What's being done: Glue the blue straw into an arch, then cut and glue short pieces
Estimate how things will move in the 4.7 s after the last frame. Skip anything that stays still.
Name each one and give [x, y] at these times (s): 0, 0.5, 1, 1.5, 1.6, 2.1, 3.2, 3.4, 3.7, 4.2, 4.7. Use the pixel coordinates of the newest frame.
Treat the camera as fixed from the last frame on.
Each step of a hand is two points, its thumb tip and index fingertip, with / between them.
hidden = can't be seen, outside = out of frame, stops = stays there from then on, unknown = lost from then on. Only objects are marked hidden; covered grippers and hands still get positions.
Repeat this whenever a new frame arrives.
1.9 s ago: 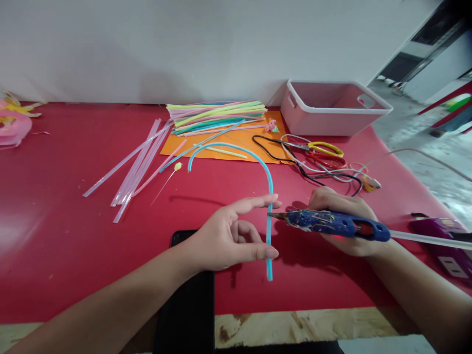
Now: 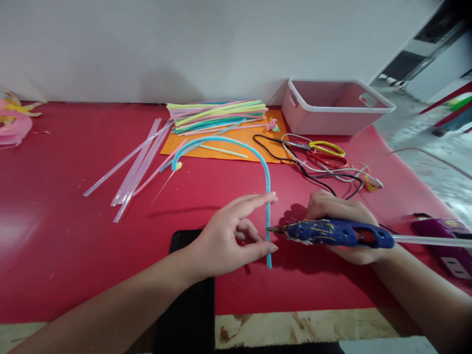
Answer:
curved blue straw: [237, 143] [228, 150] [230, 150] [235, 148] [235, 150] [236, 152] [237, 147] [236, 142] [236, 142] [236, 146] [239, 151]
right hand: [318, 239]/[312, 230] [312, 241]/[308, 232] [311, 237]/[310, 231] [312, 231]/[309, 227] [312, 230]/[310, 226] [315, 231]/[309, 225] [323, 230]/[317, 222] [327, 238]/[314, 227] [322, 240]/[310, 232] [317, 234]/[311, 225] [315, 227]/[310, 221]

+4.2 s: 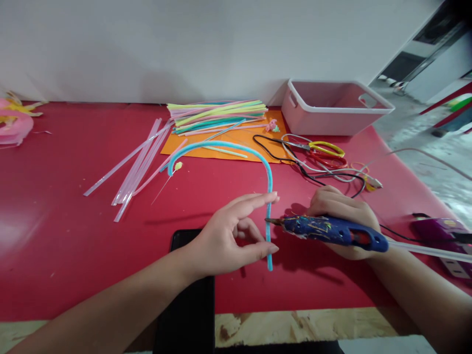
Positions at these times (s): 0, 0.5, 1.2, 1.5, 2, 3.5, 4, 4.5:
curved blue straw: [236, 146] [239, 151] [254, 162] [259, 162] [259, 164] [260, 160] [259, 159] [262, 163]
blue hot glue gun: [330, 230] [329, 226] [382, 245] [362, 240] [340, 236] [336, 233] [337, 228] [387, 249]
left hand: [280, 252]/[278, 196] [280, 254]/[278, 198] [247, 214]/[259, 173] [265, 238]/[273, 184] [272, 251]/[277, 192] [274, 255]/[280, 194] [273, 254]/[279, 193] [241, 215]/[261, 173]
right hand: [317, 233]/[310, 225] [315, 227]/[310, 221] [349, 235]/[334, 221] [338, 235]/[325, 221] [327, 235]/[316, 222] [324, 233]/[316, 222] [327, 230]/[320, 219] [352, 235]/[340, 222]

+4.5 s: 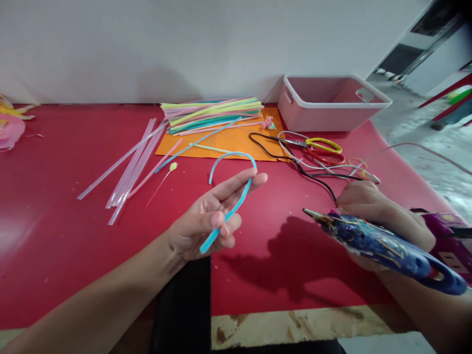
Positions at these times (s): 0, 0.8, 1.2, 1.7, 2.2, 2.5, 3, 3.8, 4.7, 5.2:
curved blue straw: [253, 162] [234, 145] [233, 144] [231, 143] [233, 144] [233, 147] [233, 147] [235, 153] [240, 160] [211, 150]
blue hot glue gun: [383, 248] [327, 233] [325, 229] [323, 227] [323, 226] [323, 225] [322, 223] [321, 220] [330, 216] [331, 197]
left hand: [231, 217]/[254, 173] [273, 249]/[264, 186] [274, 249]/[264, 189] [275, 249]/[266, 188] [277, 250]/[266, 191] [277, 250]/[265, 191] [276, 251]/[265, 193] [277, 252]/[265, 194] [276, 250]/[264, 192] [260, 227]/[253, 179]
right hand: [347, 234]/[336, 221] [314, 234]/[305, 222] [311, 231]/[304, 224] [308, 229]/[305, 223] [308, 230]/[304, 222] [309, 229]/[306, 223] [307, 225]/[306, 222] [307, 221]/[307, 219] [309, 214]/[310, 215] [316, 200]/[313, 195]

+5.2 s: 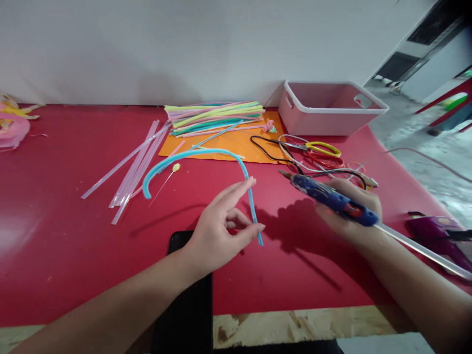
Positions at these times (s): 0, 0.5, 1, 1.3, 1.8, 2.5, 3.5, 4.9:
curved blue straw: [215, 151] [231, 167] [234, 177] [225, 186] [219, 187] [213, 168] [214, 167] [213, 159]
blue hot glue gun: [330, 199] [292, 191] [292, 191] [292, 191] [292, 191] [292, 191] [292, 191] [342, 182]
left hand: [262, 227]/[256, 180] [255, 211]/[253, 186] [259, 213]/[257, 207] [258, 212]/[230, 203] [254, 211]/[230, 201] [252, 199]/[244, 193] [256, 206]/[243, 188] [253, 218]/[250, 185]
right hand: [316, 202]/[313, 197] [312, 204]/[298, 184] [285, 226]/[276, 222] [268, 256]/[255, 257] [251, 270]/[249, 251] [267, 233]/[263, 239] [256, 239]/[252, 227] [316, 197]/[318, 190]

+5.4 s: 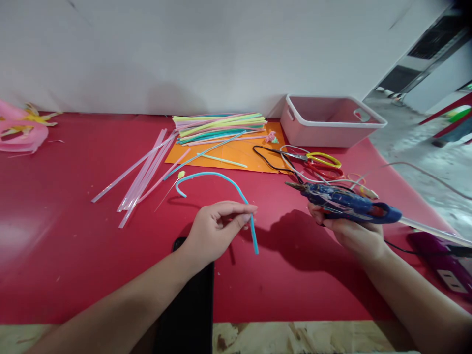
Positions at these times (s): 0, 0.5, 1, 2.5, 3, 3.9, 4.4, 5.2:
curved blue straw: [223, 176] [223, 175] [328, 285] [236, 279] [236, 280] [233, 282] [240, 283] [238, 284]
blue hot glue gun: [347, 203] [354, 196] [363, 189] [320, 225] [319, 226] [315, 234] [319, 237] [321, 229]
left hand: [250, 216]/[256, 211] [247, 208]/[259, 205] [286, 126]/[286, 113] [263, 228]/[236, 226] [265, 228]/[236, 227] stops

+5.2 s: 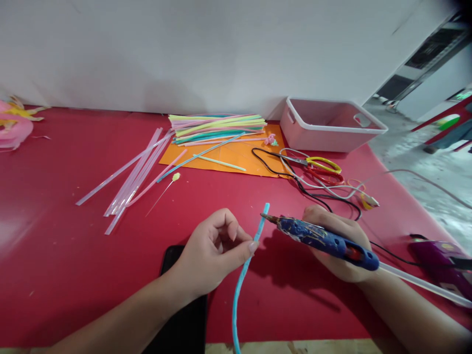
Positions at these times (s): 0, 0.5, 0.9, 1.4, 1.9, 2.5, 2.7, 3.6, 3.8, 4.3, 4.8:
curved blue straw: [235, 305] [233, 306] [233, 306] [262, 333] [282, 323] [282, 318] [281, 315] [244, 324] [239, 325] [247, 326] [251, 326]
blue hot glue gun: [324, 241] [324, 241] [321, 244] [339, 241] [330, 247] [335, 247] [334, 248] [324, 251] stops
left hand: [263, 242]/[231, 241] [260, 242]/[229, 240] [257, 241]/[229, 239] [251, 239]/[253, 214] [252, 245]/[256, 216] [250, 241]/[255, 220] [249, 239]/[254, 217] [264, 259]/[266, 227] [264, 258]/[267, 226] [262, 257]/[265, 226] [265, 261]/[267, 227]
right hand: [307, 241]/[302, 237] [307, 241]/[302, 237] [305, 248]/[302, 240] [315, 241]/[313, 242] [310, 253]/[309, 248] [316, 249]/[311, 246] [315, 253]/[311, 249] [309, 259]/[301, 249] [308, 258]/[300, 247] [308, 257]/[302, 248] [309, 256]/[304, 250]

